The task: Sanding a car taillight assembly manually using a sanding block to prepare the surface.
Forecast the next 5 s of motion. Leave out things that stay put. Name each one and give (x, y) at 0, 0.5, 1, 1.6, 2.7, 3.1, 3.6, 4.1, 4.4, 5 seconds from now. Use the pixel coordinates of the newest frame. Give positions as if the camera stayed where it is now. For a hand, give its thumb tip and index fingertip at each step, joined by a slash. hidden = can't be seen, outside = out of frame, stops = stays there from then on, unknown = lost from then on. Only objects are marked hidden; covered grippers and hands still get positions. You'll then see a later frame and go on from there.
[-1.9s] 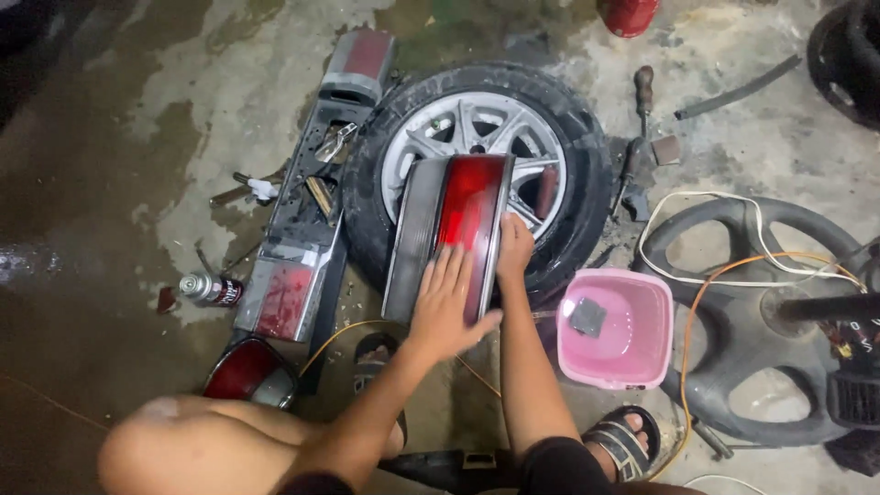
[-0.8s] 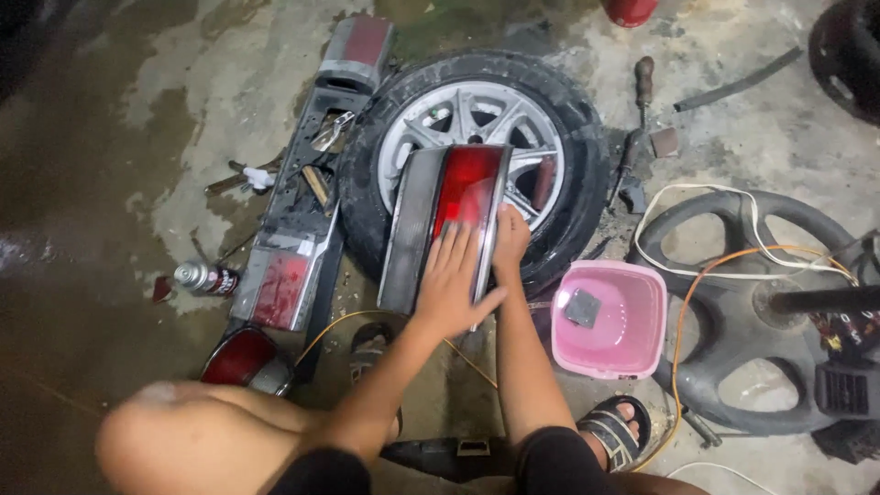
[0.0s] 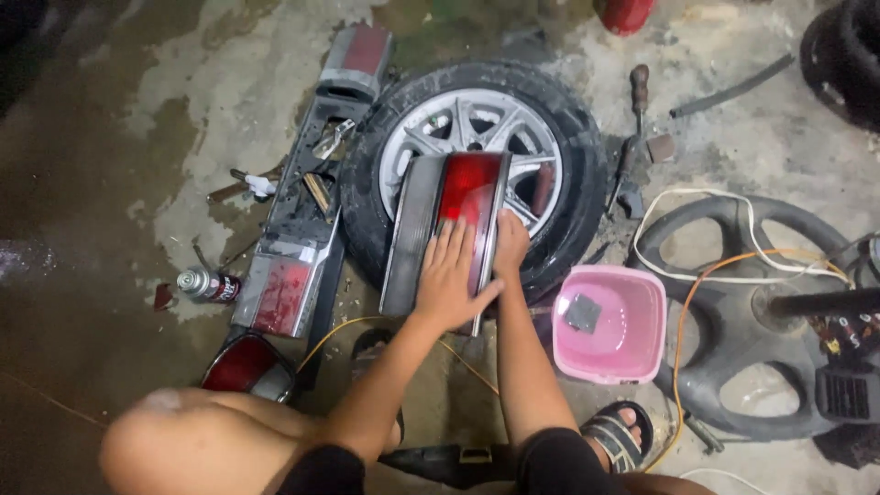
small gray sanding block: (452, 230) (450, 256) (455, 232) (459, 211) (482, 157) (463, 241) (474, 193) (480, 157) (458, 251) (476, 186)
left hand: (500, 286)/(470, 227) (503, 314)/(472, 252) (504, 291)/(474, 230) (509, 270)/(479, 208) (532, 204)/(501, 156) (511, 298)/(487, 238) (507, 255)/(495, 195) (528, 200)/(499, 154) (500, 304)/(480, 249) (511, 236)/(493, 185)
right hand: (503, 210)/(493, 215) (500, 209)/(494, 209) (500, 209)/(493, 215) (503, 210)/(493, 220) (505, 208)/(495, 224) (500, 210)/(492, 232) (505, 215)/(499, 230) (508, 212)/(496, 229) (504, 217)/(494, 237) (508, 210)/(497, 219)

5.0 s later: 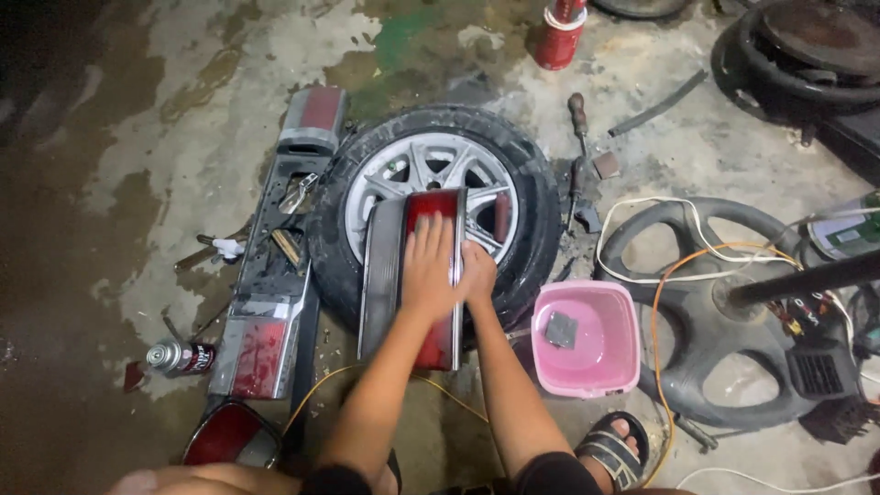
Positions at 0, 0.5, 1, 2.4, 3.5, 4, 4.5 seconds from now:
small gray sanding block: (430, 224) (428, 220) (429, 290) (418, 283) (411, 295) (418, 229) (413, 235)
left hand: (469, 266)/(446, 222) (470, 259)/(443, 214) (480, 333)/(449, 282) (469, 329)/(436, 279) (463, 343)/(430, 292) (468, 275)/(435, 228) (461, 286)/(430, 238)

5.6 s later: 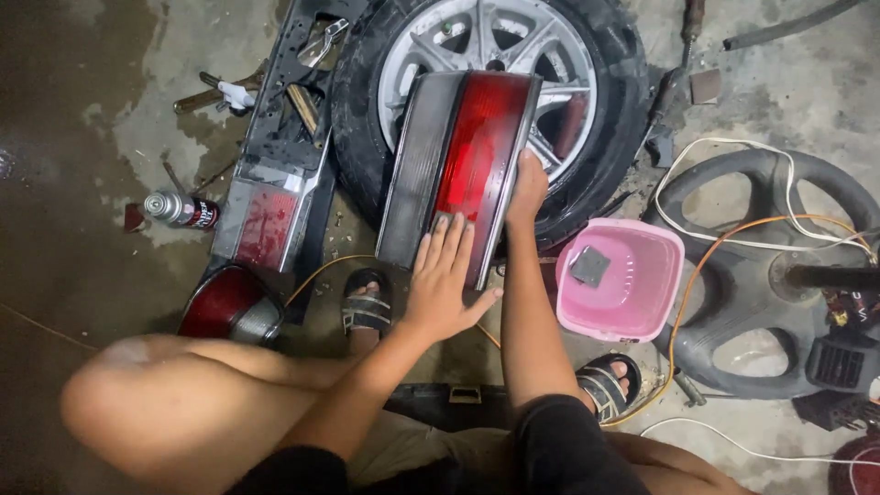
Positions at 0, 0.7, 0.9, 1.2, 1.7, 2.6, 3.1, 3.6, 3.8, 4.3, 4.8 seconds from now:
small gray sanding block: (450, 224) (458, 223) (477, 165) (516, 105) (494, 116) (515, 95) (492, 210) (469, 239) (488, 160) (472, 208) (461, 220)
left hand: (501, 291)/(473, 222) (506, 290)/(483, 221) (526, 232)/(504, 167) (564, 178)/(537, 113) (541, 181)/(520, 122) (559, 148)/(536, 100) (531, 267)/(515, 211) (510, 297)/(495, 239) (532, 219)/(511, 165) (506, 264)/(493, 209) (505, 276)/(486, 215)
right hand: (528, 153)/(512, 155) (523, 158)/(506, 173) (522, 157)/(507, 172) (531, 157)/(513, 170) (526, 160)/(512, 173) (532, 152)/(518, 171) (531, 150)/(521, 177) (537, 143)/(521, 169) (536, 148)/(520, 169) (533, 149)/(518, 162) (534, 152)/(520, 158)

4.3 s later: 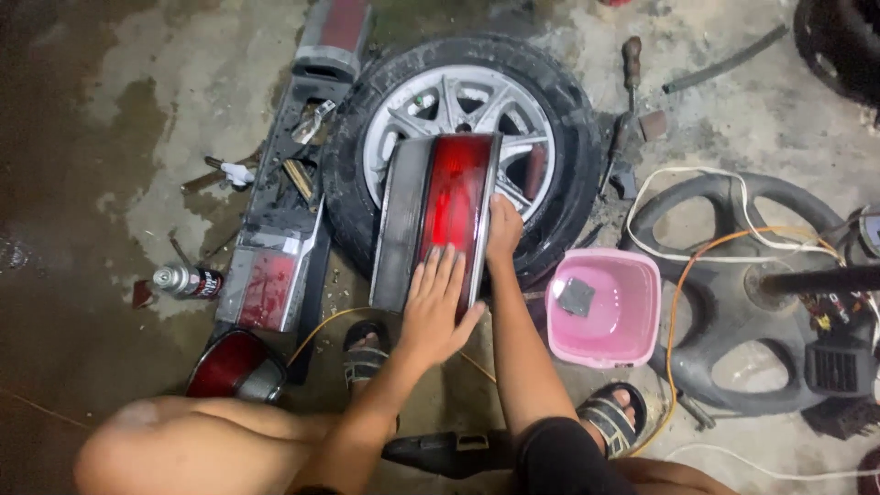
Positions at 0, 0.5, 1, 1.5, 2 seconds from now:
small gray sanding block: (443, 256) (434, 268) (452, 192) (450, 182) (433, 245)
left hand: (481, 305)/(462, 254) (481, 317)/(455, 261) (503, 253)/(466, 197) (499, 242)/(467, 186) (488, 301)/(453, 243)
right hand: (495, 197)/(485, 210) (497, 200)/(486, 206) (500, 195)/(492, 193) (494, 198)/(484, 212) (492, 193)/(487, 218)

